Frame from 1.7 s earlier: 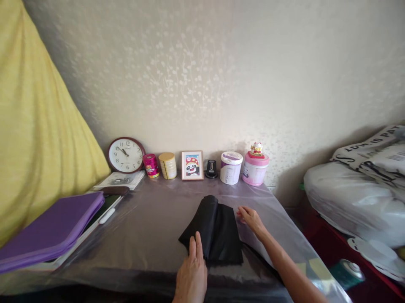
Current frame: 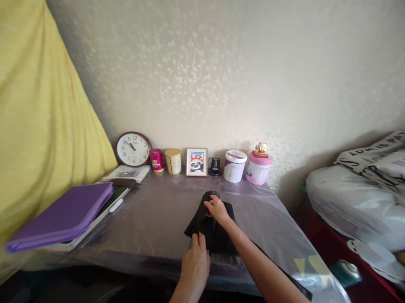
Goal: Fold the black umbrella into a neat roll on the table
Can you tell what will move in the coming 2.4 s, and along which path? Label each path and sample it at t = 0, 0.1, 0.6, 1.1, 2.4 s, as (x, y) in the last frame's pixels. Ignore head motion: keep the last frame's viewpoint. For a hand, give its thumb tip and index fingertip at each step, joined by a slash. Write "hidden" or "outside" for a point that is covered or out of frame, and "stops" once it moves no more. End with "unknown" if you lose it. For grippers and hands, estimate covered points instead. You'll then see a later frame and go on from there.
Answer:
right hand: (205, 202)/(207, 198) (205, 203)/(206, 199) (200, 211)/(196, 212) (206, 210)/(201, 210) (231, 209)/(229, 205)

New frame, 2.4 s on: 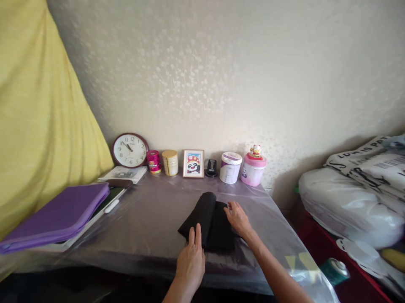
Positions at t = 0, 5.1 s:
black folding umbrella: (208, 222) (207, 235)
right hand: (225, 208)/(224, 205) (207, 218)/(215, 209)

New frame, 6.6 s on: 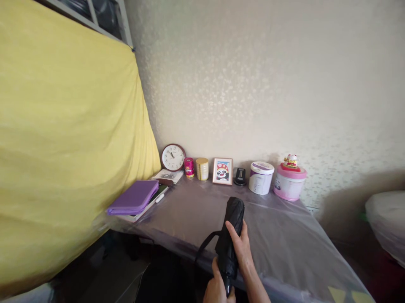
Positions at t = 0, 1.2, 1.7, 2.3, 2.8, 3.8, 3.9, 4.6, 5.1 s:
black folding umbrella: (230, 239) (232, 237) (231, 242) (233, 230) (233, 227) (230, 225) (231, 226) (227, 230) (229, 227)
left hand: (232, 289)/(215, 260) (229, 283)/(216, 250) (228, 290)/(213, 248) (230, 258)/(215, 225) (226, 247)/(229, 225) (225, 247)/(226, 230) (224, 247)/(226, 231) (213, 258)/(218, 229) (211, 254)/(218, 231)
right hand: (230, 224)/(237, 217) (231, 220)/(233, 220) (229, 224)/(231, 223) (233, 220)/(234, 221) (234, 220)/(236, 213) (229, 220)/(227, 223) (226, 222)/(225, 222) (228, 221)/(219, 215) (244, 230)/(241, 230)

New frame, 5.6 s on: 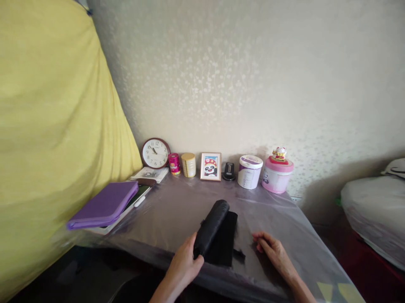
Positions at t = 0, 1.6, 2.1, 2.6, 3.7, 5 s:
black folding umbrella: (215, 232) (222, 220) (228, 228) (224, 225) (228, 236) (229, 238)
left hand: (196, 256)/(197, 232) (202, 261)/(197, 255) (207, 256)/(209, 251) (214, 255)/(214, 238) (202, 263)/(205, 233) (212, 270)/(214, 236)
right hand: (258, 238)/(253, 237) (262, 226)/(256, 225) unknown

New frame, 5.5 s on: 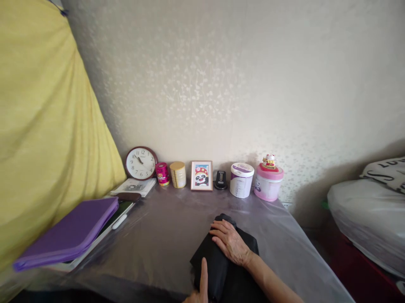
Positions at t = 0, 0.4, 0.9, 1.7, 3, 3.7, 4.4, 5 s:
left hand: (202, 300)/(202, 262) outside/(199, 265) (204, 293)/(198, 263) (204, 296)/(198, 263) outside/(210, 261) outside/(208, 257) (195, 299)/(203, 253) (194, 299)/(201, 253)
right hand: (215, 238)/(209, 233) (222, 211)/(220, 216) (259, 252)/(255, 251) (215, 227)/(217, 219) (206, 258)/(199, 260) (219, 213)/(216, 216) (249, 248)/(246, 248) (246, 240)/(246, 248)

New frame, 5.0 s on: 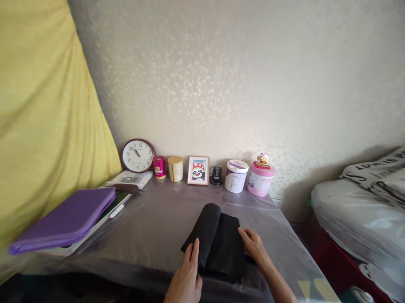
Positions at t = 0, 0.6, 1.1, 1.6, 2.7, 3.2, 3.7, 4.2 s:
black folding umbrella: (214, 241) (211, 242) (208, 241) (208, 242) (208, 240) (211, 240) (226, 235) (211, 237)
left hand: (191, 278)/(198, 239) (193, 282)/(197, 242) (193, 281)/(196, 246) (190, 283)/(205, 242) (184, 279)/(194, 243) (185, 278)/(190, 235) (200, 280)/(194, 232) (191, 276)/(190, 240)
right hand: (239, 228)/(239, 235) (218, 209)/(218, 208) (204, 212)/(206, 209) (200, 221)/(195, 219) (208, 203)/(205, 206) (232, 208)/(229, 207) unknown

